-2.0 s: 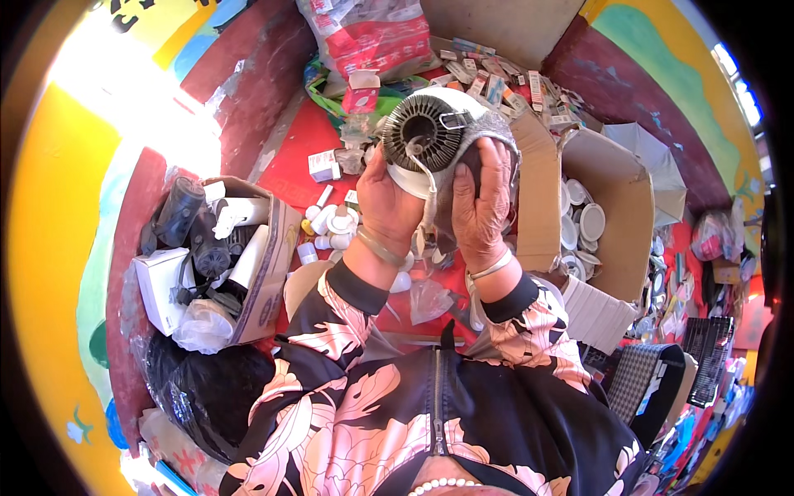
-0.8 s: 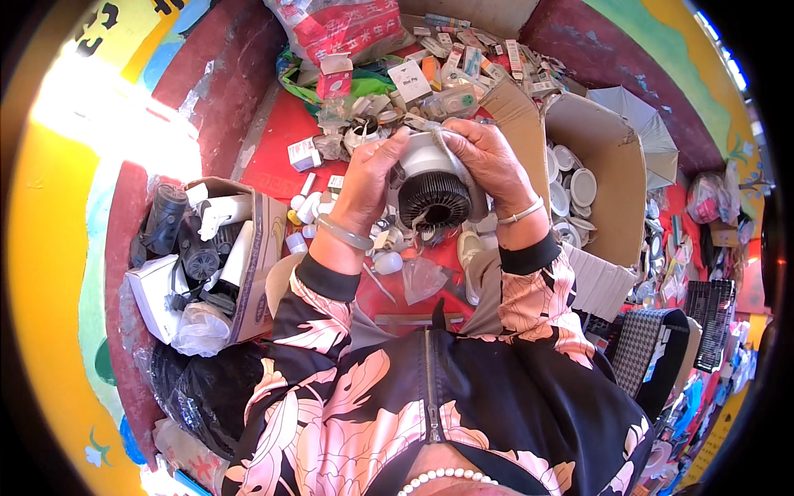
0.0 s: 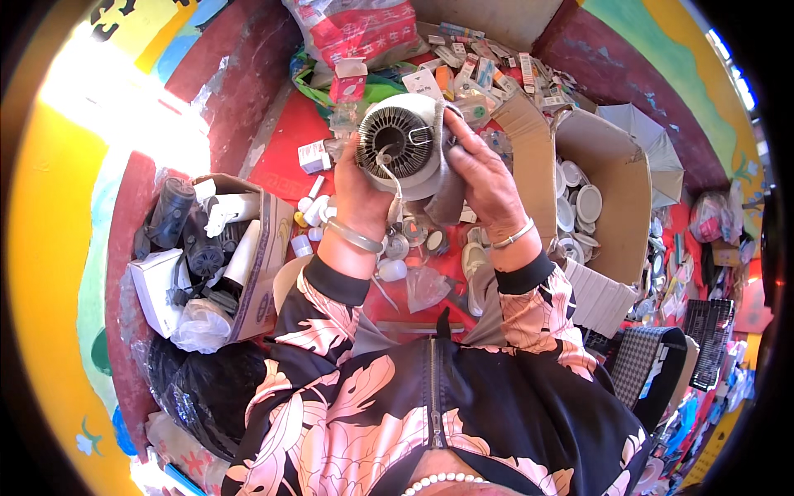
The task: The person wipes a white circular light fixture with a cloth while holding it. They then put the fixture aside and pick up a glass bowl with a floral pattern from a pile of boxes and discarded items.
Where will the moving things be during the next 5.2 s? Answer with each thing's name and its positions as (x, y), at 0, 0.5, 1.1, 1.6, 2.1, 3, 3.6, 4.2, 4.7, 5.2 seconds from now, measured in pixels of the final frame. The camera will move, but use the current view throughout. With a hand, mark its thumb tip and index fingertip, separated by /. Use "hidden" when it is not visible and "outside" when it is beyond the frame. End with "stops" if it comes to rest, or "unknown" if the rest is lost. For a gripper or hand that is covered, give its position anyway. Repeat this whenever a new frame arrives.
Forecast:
white round light fixture with black fins: (402, 145) (411, 148) (401, 145) (402, 141) (391, 133) (381, 128) (403, 135) (394, 135) (407, 132) (418, 143)
gray-brown cloth: (448, 180) (455, 183) (476, 151) (484, 164) (426, 185) (447, 144) (436, 189) (413, 195) (438, 196) (455, 202)
left hand: (356, 131)/(380, 120) (366, 130)/(397, 116) (352, 137)/(375, 122) (353, 135)/(378, 120) (340, 134)/(369, 113) (341, 139)/(367, 115) (355, 136)/(382, 114) (347, 141)/(374, 118) (349, 128)/(380, 109) (346, 125)/(390, 107)
right hand: (453, 149)/(443, 116) (452, 159)/(453, 126) (497, 138)/(495, 115) (526, 128)/(516, 117) (439, 152)/(444, 129) (411, 185)/(412, 148) (452, 146)/(451, 133) (422, 176)/(417, 163) (456, 157)/(460, 146) (481, 153)/(487, 147)

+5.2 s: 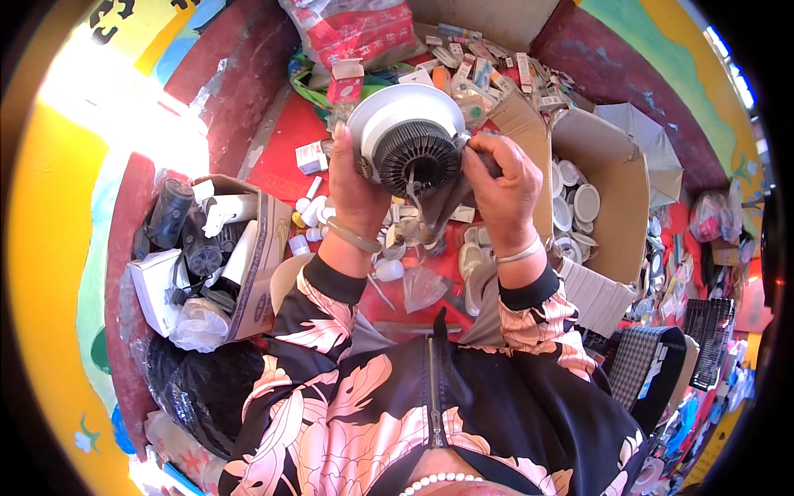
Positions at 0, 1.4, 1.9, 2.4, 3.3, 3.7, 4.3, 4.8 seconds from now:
white round light fixture with black fins: (408, 143) (402, 142) (377, 130) (414, 147) (438, 165) (462, 203) (397, 148) (384, 139)
gray-brown cloth: (444, 201) (454, 196) (479, 215) (453, 215) (466, 224) (506, 208) (544, 158) (418, 170)
left hand: (336, 126)/(380, 108) (339, 114)/(376, 107) (323, 121)/(355, 104) (348, 125)/(386, 111) (381, 132)/(418, 133) (437, 165)/(453, 182) (347, 132)/(376, 119) (343, 140)/(366, 120)
right hand: (470, 151)/(475, 145) (473, 153)/(475, 147) (479, 166)/(471, 151) (468, 160)/(473, 140) (490, 131)/(507, 124) (541, 121)/(553, 124) (577, 122)/(580, 116) (435, 149)/(442, 119)

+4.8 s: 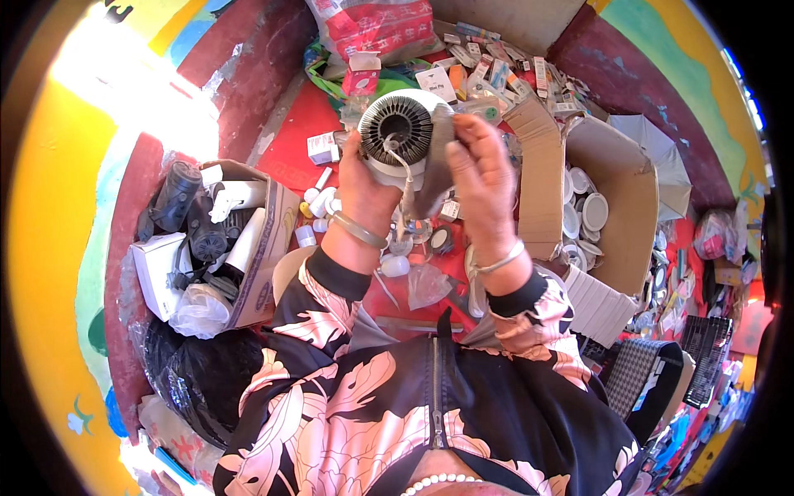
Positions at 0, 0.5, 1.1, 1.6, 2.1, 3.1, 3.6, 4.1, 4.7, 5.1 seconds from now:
white round light fixture with black fins: (402, 134) (383, 128) (382, 123) (386, 123) (393, 124) (411, 132) (435, 154) (413, 138) (408, 135) (398, 143)
gray-brown cloth: (437, 167) (396, 168) (406, 161) (431, 193) (436, 202) (464, 204) (483, 215) (533, 222) (474, 229) (502, 189)
left hand: (360, 132)/(384, 113) (343, 133)/(367, 114) (344, 123)/(371, 104) (335, 123)/(363, 103) (329, 116)/(367, 96) (335, 116)/(375, 97) (388, 139)/(394, 168) (353, 115)/(393, 100) (354, 119)/(392, 108) (347, 127)/(389, 111)
right hand: (455, 147)/(464, 118) (412, 196)/(407, 155) (416, 179)/(408, 140) (448, 158)/(451, 140) (466, 149)/(452, 136) (472, 153)/(478, 145) (484, 157)/(489, 151) (577, 138)/(573, 129) (475, 178)/(459, 167) (534, 139)/(519, 114)

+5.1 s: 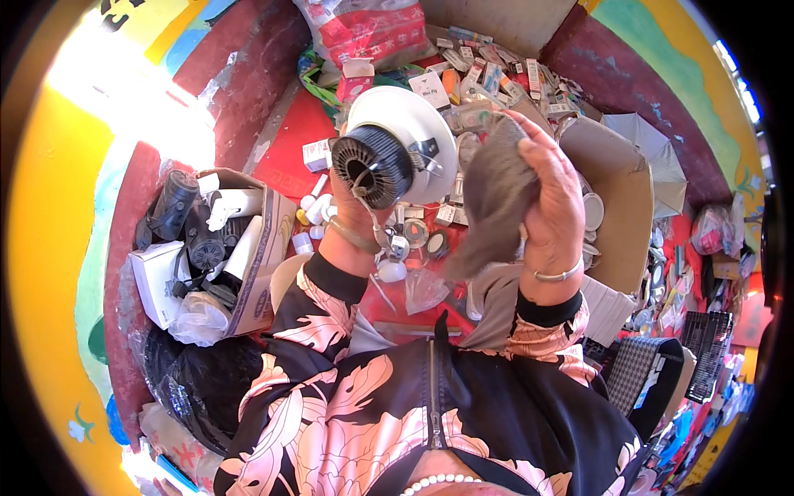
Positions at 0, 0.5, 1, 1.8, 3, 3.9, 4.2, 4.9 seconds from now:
white round light fixture with black fins: (393, 149) (391, 143) (376, 128) (388, 133) (405, 137) (457, 192) (432, 159) (391, 140)
gray-brown cloth: (496, 192) (433, 187) (412, 215) (435, 210) (443, 212) (485, 241) (489, 196) (460, 207)
left hand: (343, 134)/(383, 117) (342, 128)/(386, 110) (335, 131)/(366, 115) (339, 129)/(363, 116) (341, 125)/(374, 108) (421, 152)/(446, 166) (383, 126)/(404, 138) (345, 131)/(372, 116)
right hand: (527, 142)/(512, 117) (462, 165)/(441, 121) (428, 189)/(417, 162) (450, 165)/(440, 151) (466, 173)/(467, 154) (505, 155)/(524, 146) (516, 147)/(532, 140) (481, 171)/(480, 137)

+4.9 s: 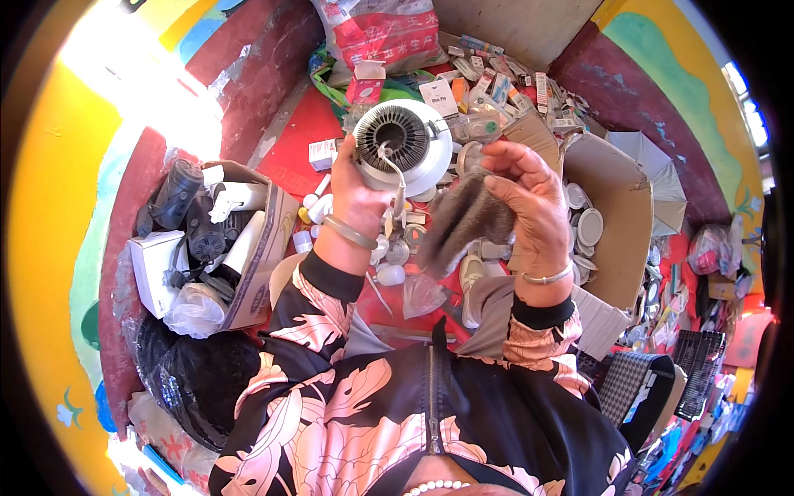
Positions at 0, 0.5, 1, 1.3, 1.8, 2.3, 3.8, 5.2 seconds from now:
white round light fixture with black fins: (401, 145) (404, 141) (393, 132) (400, 137) (419, 155) (418, 165) (429, 188) (424, 166)
gray-brown cloth: (466, 216) (420, 207) (405, 186) (415, 202) (464, 172) (467, 200) (453, 156) (479, 215)
left hand: (355, 133)/(384, 120) (351, 135)/(382, 115) (355, 132)/(382, 116) (359, 132)/(386, 119) (366, 131)/(414, 117) (373, 128)/(416, 118) (391, 121)/(431, 163) (360, 118)/(399, 116)
right hand: (490, 182)/(491, 148) (440, 186)/(443, 136) (408, 200)/(424, 152) (429, 188)/(434, 141) (438, 196)/(509, 134) (479, 260)/(533, 125) (434, 198)/(429, 147) (473, 187)/(463, 173)

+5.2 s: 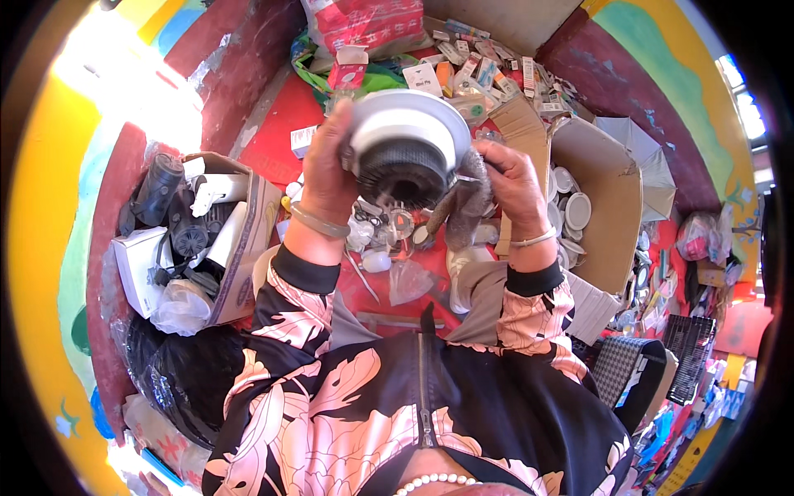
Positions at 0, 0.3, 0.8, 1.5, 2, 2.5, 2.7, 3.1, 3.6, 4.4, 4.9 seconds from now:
white round light fixture with black fins: (407, 149) (358, 113) (369, 116) (383, 125) (406, 131) (432, 146) (433, 146) (426, 145) (398, 135) (383, 122) (374, 119)
gray-brown cloth: (465, 198) (425, 183) (466, 183) (438, 201) (429, 205) (458, 211) (455, 217) (457, 203) (502, 165) (425, 160) (389, 174)
left hand: (339, 101)/(380, 98) (294, 110)/(331, 93) (311, 114)/(340, 92) (327, 114)/(356, 98) (342, 111)/(378, 98) (365, 115)/(403, 110) (363, 112)/(405, 110) (361, 113)/(397, 109) (342, 100)/(368, 113) (335, 116)/(360, 99) (334, 121)/(355, 101)
right hand: (459, 170)/(448, 156) (475, 149)/(462, 139) (477, 151)/(461, 124) (462, 155)/(464, 142) (460, 156)/(460, 147) (481, 150)/(481, 149) (484, 146)/(484, 145) (483, 143)/(486, 140) (581, 139)/(582, 129) (455, 133)/(456, 115) (405, 178)/(391, 143)

